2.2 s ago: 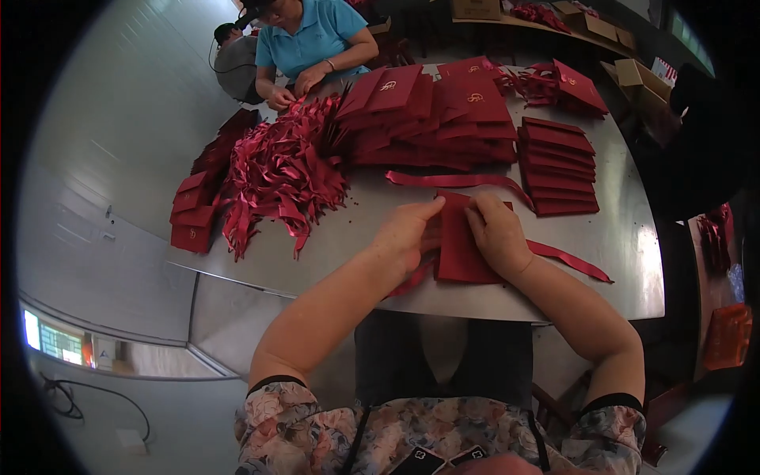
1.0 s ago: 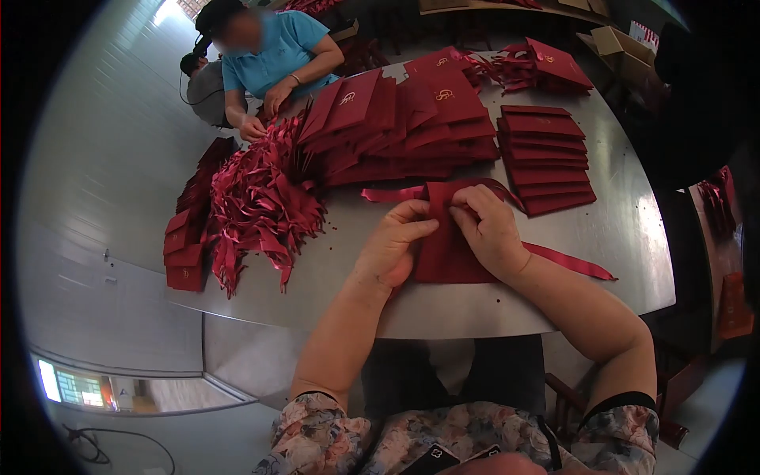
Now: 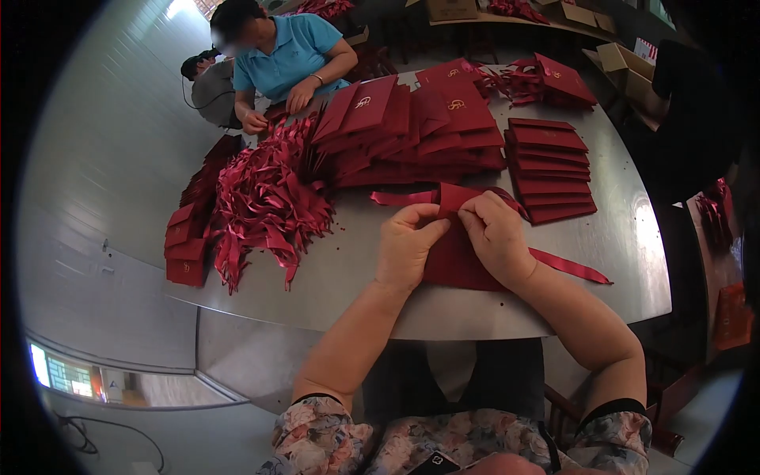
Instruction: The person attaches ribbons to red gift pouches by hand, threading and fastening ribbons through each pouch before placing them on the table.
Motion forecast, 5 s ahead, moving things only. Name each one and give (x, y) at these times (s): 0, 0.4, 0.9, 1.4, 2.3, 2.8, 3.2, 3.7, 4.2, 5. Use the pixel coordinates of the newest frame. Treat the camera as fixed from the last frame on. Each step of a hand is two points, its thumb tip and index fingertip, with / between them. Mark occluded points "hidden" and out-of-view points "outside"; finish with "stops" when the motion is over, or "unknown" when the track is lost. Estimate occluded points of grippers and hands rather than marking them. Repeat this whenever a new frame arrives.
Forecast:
red gift pouch with gold logo: (463, 241) (467, 246) (477, 247) (482, 263) (464, 248) (459, 233) (462, 229) (464, 226) (466, 228) (473, 230)
red satin ribbon: (550, 259) (549, 249) (551, 254) (551, 251) (485, 202) (470, 218) (462, 223) (464, 213) (464, 213) (479, 213)
left hand: (446, 222)/(444, 208) (448, 226)/(447, 214) (447, 217)/(451, 208) (435, 238)/(434, 237) (390, 212)/(385, 209) (422, 237)/(419, 235) (428, 238)/(424, 229) (432, 252)/(431, 224) (430, 246)/(428, 223) (442, 252)/(442, 239)
right hand: (465, 214)/(467, 211) (472, 228)/(469, 223) (465, 216)/(467, 213) (458, 247)/(459, 227) (545, 211)/(529, 187) (469, 248)/(465, 242) (463, 254)/(463, 245) (461, 246)/(462, 241) (462, 245)/(457, 241) (461, 250)/(464, 248)

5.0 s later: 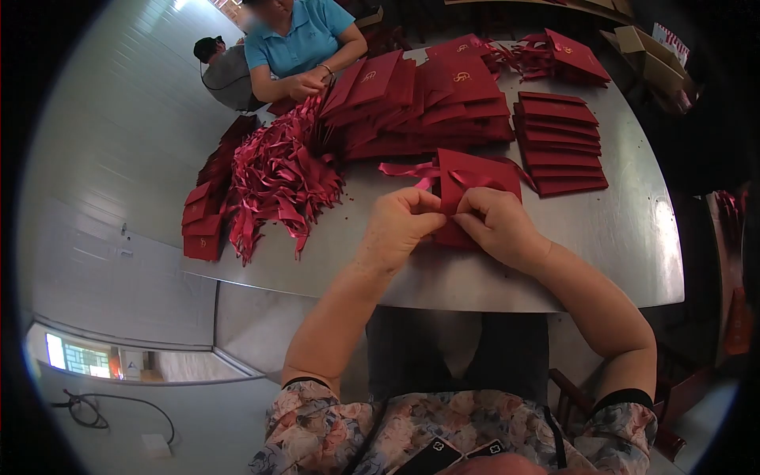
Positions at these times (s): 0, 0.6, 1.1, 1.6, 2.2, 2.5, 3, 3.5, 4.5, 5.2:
red gift pouch with gold logo: (475, 197) (483, 201) (483, 207) (477, 204) (473, 203) (471, 201) (471, 201) (468, 205) (601, 159) (562, 43)
red satin ribbon: (481, 180) (494, 185) (492, 196) (491, 193) (483, 192) (479, 192) (477, 193) (440, 205) (547, 172) hidden
left hand: (444, 218)/(443, 206) (444, 218)/(448, 212) (448, 236)/(457, 234) (441, 233)/(448, 233) (408, 234)/(408, 230) (404, 208)/(403, 205) (399, 211)/(398, 206) (365, 220)/(369, 211) (344, 204)/(349, 198) (341, 202)/(348, 196)
right hand: (463, 218)/(467, 216) (472, 223)/(466, 215) (491, 176)/(491, 173) (486, 189)/(495, 180) (488, 168)/(485, 160) (494, 163)/(482, 161) (509, 157)/(487, 162) (491, 169)/(477, 180) (642, 210)/(638, 183) (574, 66)/(573, 51)

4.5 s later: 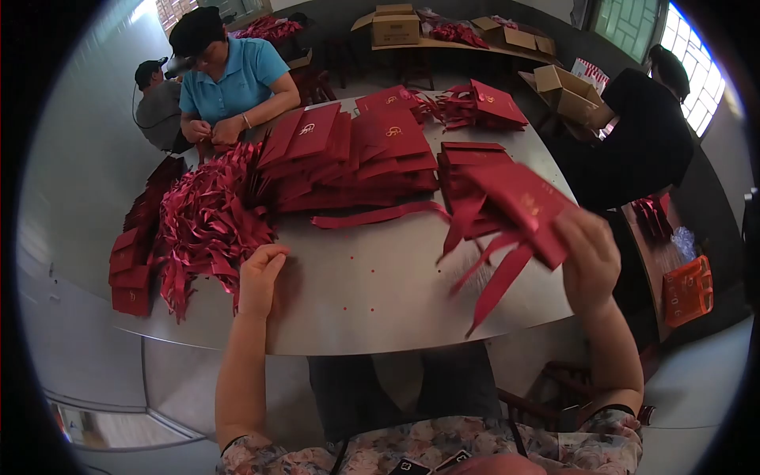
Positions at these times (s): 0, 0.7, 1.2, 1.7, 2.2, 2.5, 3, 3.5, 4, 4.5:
red gift pouch with gold logo: (526, 204) (486, 93) (492, 98) stops
red gift pouch with gold logo: (475, 154) (475, 154) (479, 164) (424, 263) (416, 284) (416, 284) (416, 284) (423, 281) (423, 278) (423, 271)
red satin ribbon: (387, 214) (387, 214) (387, 214) (387, 214) (400, 211) (397, 208) (504, 263) (495, 266) (504, 273) (500, 261)
left hand: (281, 258)/(286, 252) (279, 256)/(285, 250) (280, 256)/(285, 253) (284, 255)/(287, 253) (285, 258)/(286, 255) (287, 260)/(289, 256) (366, 273)/(367, 278) (386, 270)/(383, 265) (385, 259)/(390, 257) (389, 255)/(387, 247)
right hand: (564, 241)/(560, 221) (496, 115)/(496, 101) (502, 186)/(498, 174) (380, 284)/(399, 275) (325, 229)/(325, 224) (351, 174)/(360, 170) (449, 225)/(452, 215) (414, 276)/(417, 263) (425, 263)/(423, 251) (421, 256)/(420, 250)

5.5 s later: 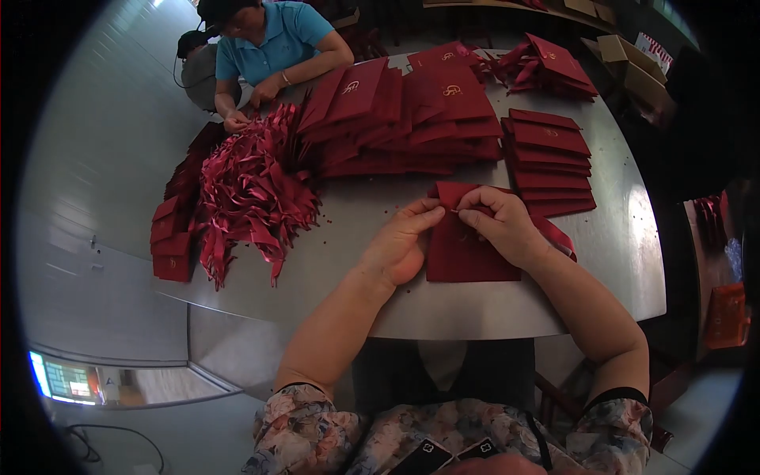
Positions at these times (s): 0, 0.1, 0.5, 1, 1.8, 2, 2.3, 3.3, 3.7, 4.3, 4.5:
red gift pouch with gold logo: (471, 235) (473, 236) (470, 237) (470, 236) (478, 248) (482, 250) (492, 249) (458, 237) (460, 227) (479, 219) (472, 220)
red satin ribbon: (555, 233) (555, 234) (554, 236) (555, 236) (555, 237) (553, 231) (559, 239) (528, 174) (503, 161) (494, 229) (465, 229)
left hand: (440, 208)/(443, 200) (440, 207)/(447, 201) (439, 208)/(443, 203) (440, 206)/(437, 202) (452, 220)/(454, 210) (456, 222)/(459, 209) (455, 230)/(467, 224) (409, 214)/(408, 212) (410, 210)/(406, 212) (425, 215)/(424, 212) (420, 213)/(416, 209)
right hand: (463, 213)/(462, 210) (464, 212)/(462, 210) (465, 211)/(463, 211) (464, 212)/(462, 211) (472, 220)/(474, 216) (473, 226)/(473, 220) (466, 222)/(467, 219) (606, 157)/(592, 149) (615, 130)/(605, 111) (524, 202)/(519, 195) (479, 244)/(480, 237)

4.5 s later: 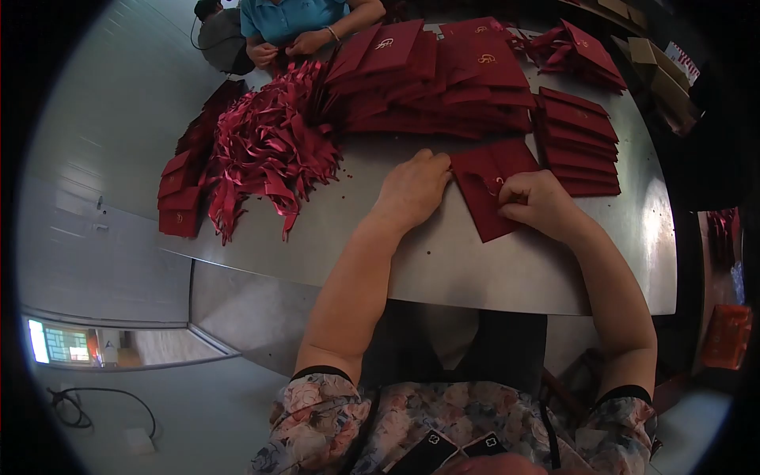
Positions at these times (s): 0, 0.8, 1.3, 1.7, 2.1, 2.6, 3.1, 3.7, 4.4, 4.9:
red gift pouch with gold logo: (499, 188) (499, 178) (500, 175) (498, 178) (493, 181) (499, 172) (504, 160) (509, 163) (505, 179) (505, 177)
red satin ribbon: (493, 194) (506, 196) (517, 204) (510, 209) (507, 214) (484, 164) (491, 158) (491, 160) (488, 159) (490, 165)
left hand: (447, 174)/(443, 170) (470, 179)/(466, 174) (467, 185)/(468, 155) (467, 185)/(473, 166) (473, 186)/(479, 168) (470, 181)/(468, 167) (476, 186)/(472, 166) (476, 185)/(471, 177) (474, 181)/(473, 171) (483, 192)/(480, 179)
right hand: (505, 211)/(506, 204) (504, 194)/(503, 189) (504, 175)/(499, 172) (493, 188)/(489, 182) (492, 188)/(489, 181) (494, 197)/(490, 191) (491, 194)/(495, 187) (491, 198)/(492, 191) (493, 192)/(493, 193) (502, 184)/(500, 180)

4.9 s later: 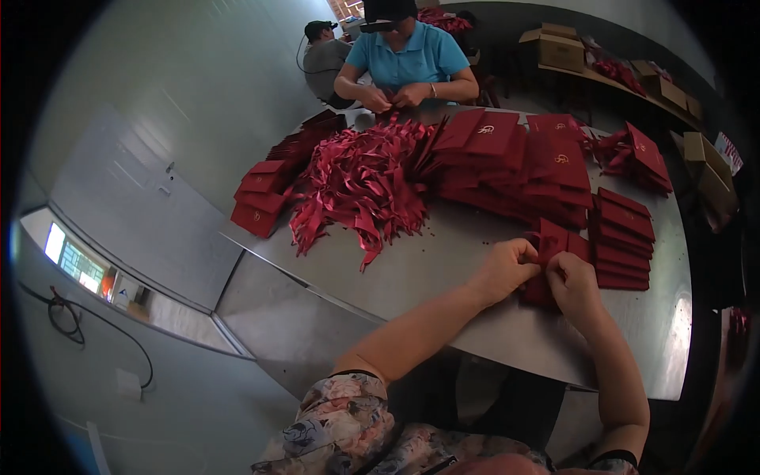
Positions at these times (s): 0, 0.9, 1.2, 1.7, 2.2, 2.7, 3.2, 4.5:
red gift pouch with gold logo: (558, 262) (544, 257) (544, 254) (552, 253) (561, 255) (560, 260) (559, 263) (556, 269)
red satin ribbon: (549, 251) (538, 234) (543, 239) (548, 239) (551, 240) (550, 244) (549, 245) (567, 266)
left hand: (538, 272)/(539, 261) (526, 256)/(525, 244) (525, 258)/(532, 243) (527, 263)/(533, 245) (530, 268)/(538, 254) (532, 268)/(540, 258) (534, 272)/(541, 262) (495, 260)/(491, 259)
right hand: (555, 268)/(554, 264) (543, 251)/(541, 249) (545, 254)/(544, 255) (541, 264)/(543, 257) (541, 269)/(542, 262) (541, 271)/(542, 263) (536, 271)/(540, 268) (579, 243)/(573, 235)

